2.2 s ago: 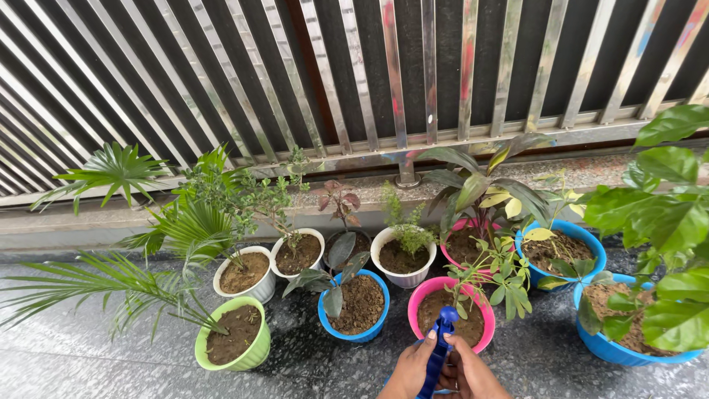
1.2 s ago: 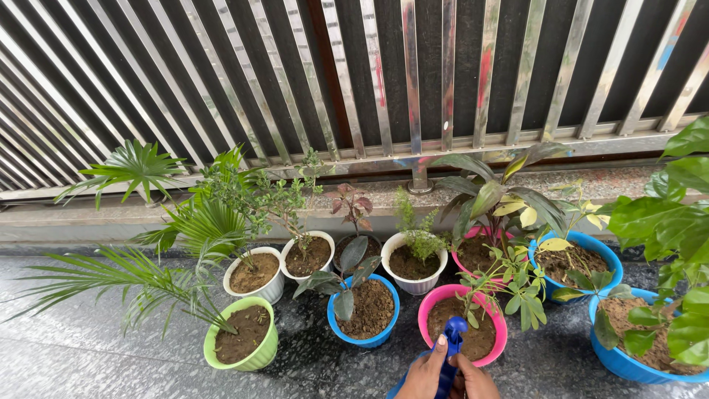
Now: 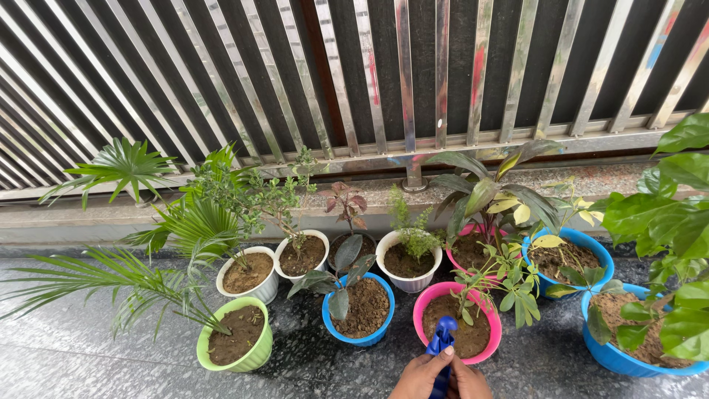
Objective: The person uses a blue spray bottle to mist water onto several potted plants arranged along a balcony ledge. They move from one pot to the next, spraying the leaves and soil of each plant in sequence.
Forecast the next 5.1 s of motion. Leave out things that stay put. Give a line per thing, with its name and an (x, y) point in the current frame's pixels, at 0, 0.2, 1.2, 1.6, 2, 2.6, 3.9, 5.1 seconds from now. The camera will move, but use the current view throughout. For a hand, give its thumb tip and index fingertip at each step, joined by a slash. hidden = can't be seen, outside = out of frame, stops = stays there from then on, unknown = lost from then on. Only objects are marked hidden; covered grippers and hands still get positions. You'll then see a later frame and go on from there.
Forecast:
blue spray bottle: (442, 350) (443, 349) (448, 360) (448, 362) (449, 364) (444, 363) outside (387, 371)
left hand: (446, 348)/(452, 358) (453, 351)/(452, 363) (457, 395)/(444, 370) (449, 391)/(443, 365) (446, 380)/(449, 362) (447, 384)/(442, 355) outside/(357, 369) outside/(392, 370)
right hand: (454, 350)/(443, 359) (454, 349)/(440, 360) (456, 350)/(448, 359) (455, 353)/(448, 357) (454, 354)/(448, 362) (450, 350)/(440, 362) (372, 357)/(367, 370) (388, 339)/(384, 352)

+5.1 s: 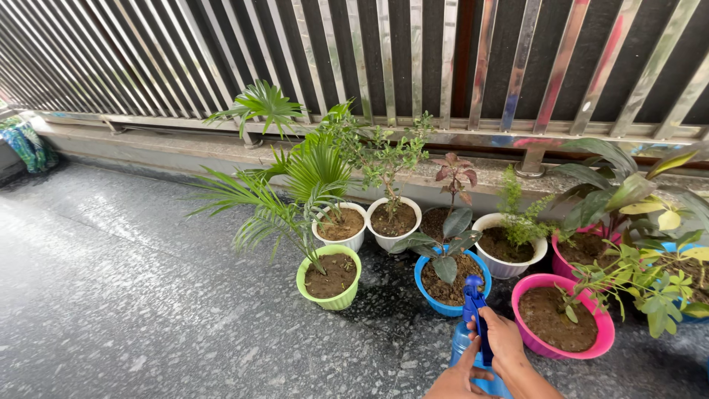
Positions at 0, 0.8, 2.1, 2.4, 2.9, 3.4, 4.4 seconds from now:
blue spray bottle: (473, 338) (473, 341) (471, 341) (471, 340) (499, 345) outside outside
left hand: (493, 393)/(474, 340) outside/(474, 345) outside/(473, 354) outside/(468, 350) outside/(477, 370) outside/(608, 395) outside
right hand: (481, 309)/(474, 320) (480, 307)/(474, 319) (481, 304)/(473, 315) (481, 300)/(473, 312) (508, 284)/(498, 299) (689, 334)/(659, 356) outside

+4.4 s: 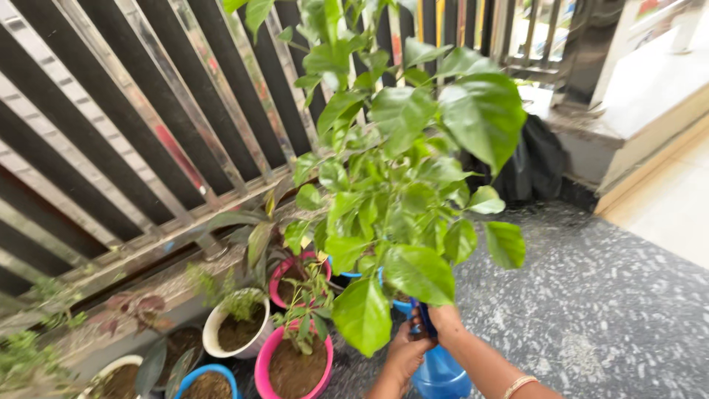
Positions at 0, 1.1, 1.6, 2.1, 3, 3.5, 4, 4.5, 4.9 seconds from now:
blue spray bottle: (434, 357) (428, 337) (423, 336) (424, 328) (424, 330) (425, 337) (428, 338) (428, 335) (427, 331)
left hand: (436, 339)/(426, 319) (441, 336)/(426, 315) (431, 325)/(421, 312) stops
right hand: (423, 281)/(416, 298) (422, 288)/(419, 303) (416, 291)/(413, 306) (418, 288)/(417, 303) (420, 292)/(417, 310) (421, 296)/(417, 308) stops

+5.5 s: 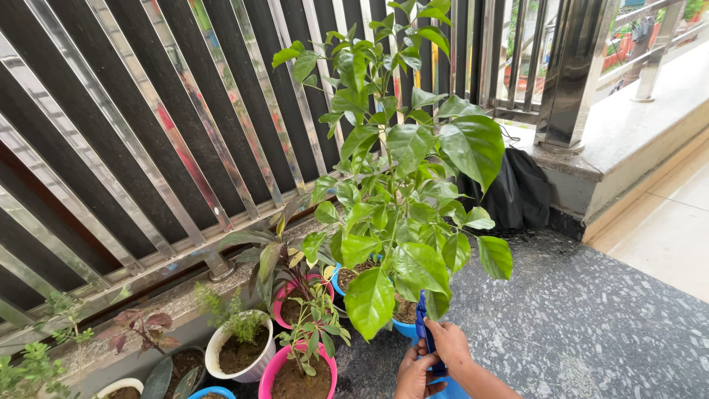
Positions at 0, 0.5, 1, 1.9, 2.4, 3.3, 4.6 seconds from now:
left hand: (438, 351)/(430, 343) (443, 362)/(429, 340) (447, 362)/(429, 343) (447, 350)/(433, 337) (447, 352)/(434, 340) (446, 360)/(431, 341) (445, 363)/(433, 342)

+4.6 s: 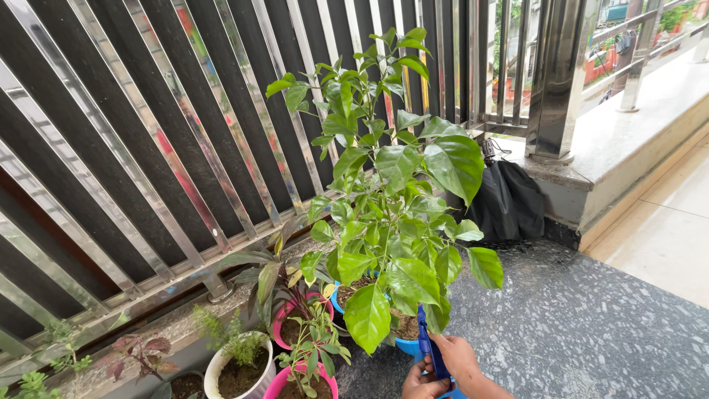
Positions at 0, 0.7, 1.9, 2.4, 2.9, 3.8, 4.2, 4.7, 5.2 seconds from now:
left hand: (447, 380)/(434, 359) (445, 376)/(433, 357) (441, 368)/(431, 355) (438, 370)/(429, 359) (438, 368)/(433, 357) (423, 352)/(435, 353) (426, 354)/(441, 357) (436, 356)/(436, 348) (440, 358)/(435, 349)

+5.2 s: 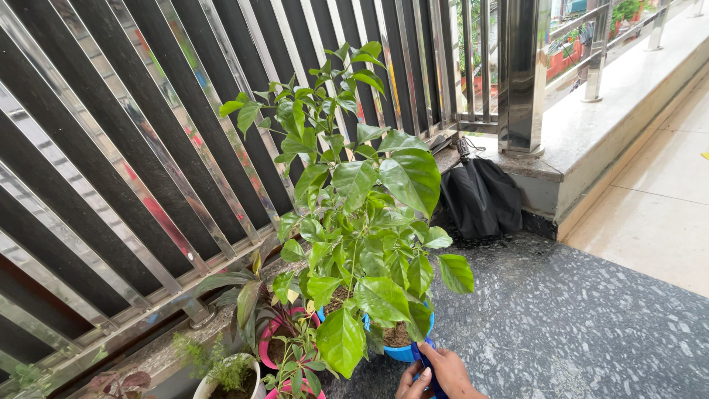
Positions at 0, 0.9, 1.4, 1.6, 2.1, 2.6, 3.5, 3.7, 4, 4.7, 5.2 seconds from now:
blue spray bottle: (429, 370) (425, 367) (422, 363) (424, 363) (424, 363) (421, 361) stops

